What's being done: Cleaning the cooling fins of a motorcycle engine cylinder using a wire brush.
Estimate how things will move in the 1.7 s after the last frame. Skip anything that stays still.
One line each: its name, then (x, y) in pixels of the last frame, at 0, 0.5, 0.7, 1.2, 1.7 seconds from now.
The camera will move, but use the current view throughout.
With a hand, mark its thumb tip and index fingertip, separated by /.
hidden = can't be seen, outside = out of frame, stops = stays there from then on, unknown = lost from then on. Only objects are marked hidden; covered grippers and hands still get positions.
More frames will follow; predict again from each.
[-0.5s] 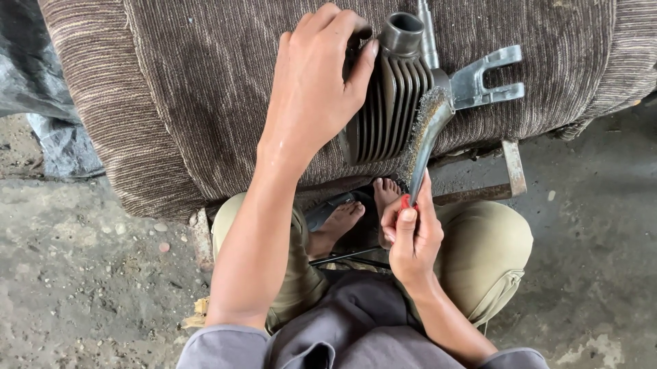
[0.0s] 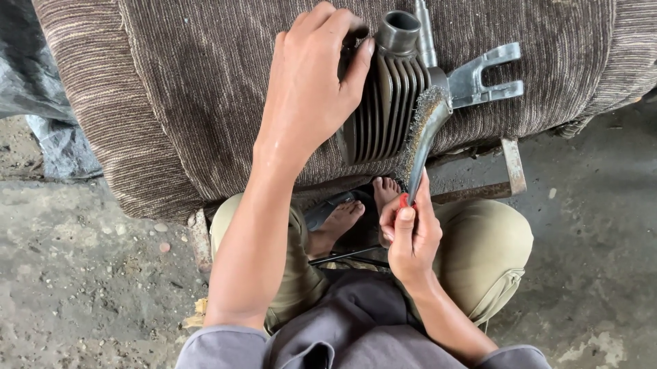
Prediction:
wire brush with red and grey handle: (420, 151) (418, 156) (420, 148) (419, 158) (437, 129)
right hand: (406, 209)/(420, 170) (406, 213)/(420, 173) (408, 208)/(423, 167) (407, 213)/(418, 173) (429, 187)/(437, 141)

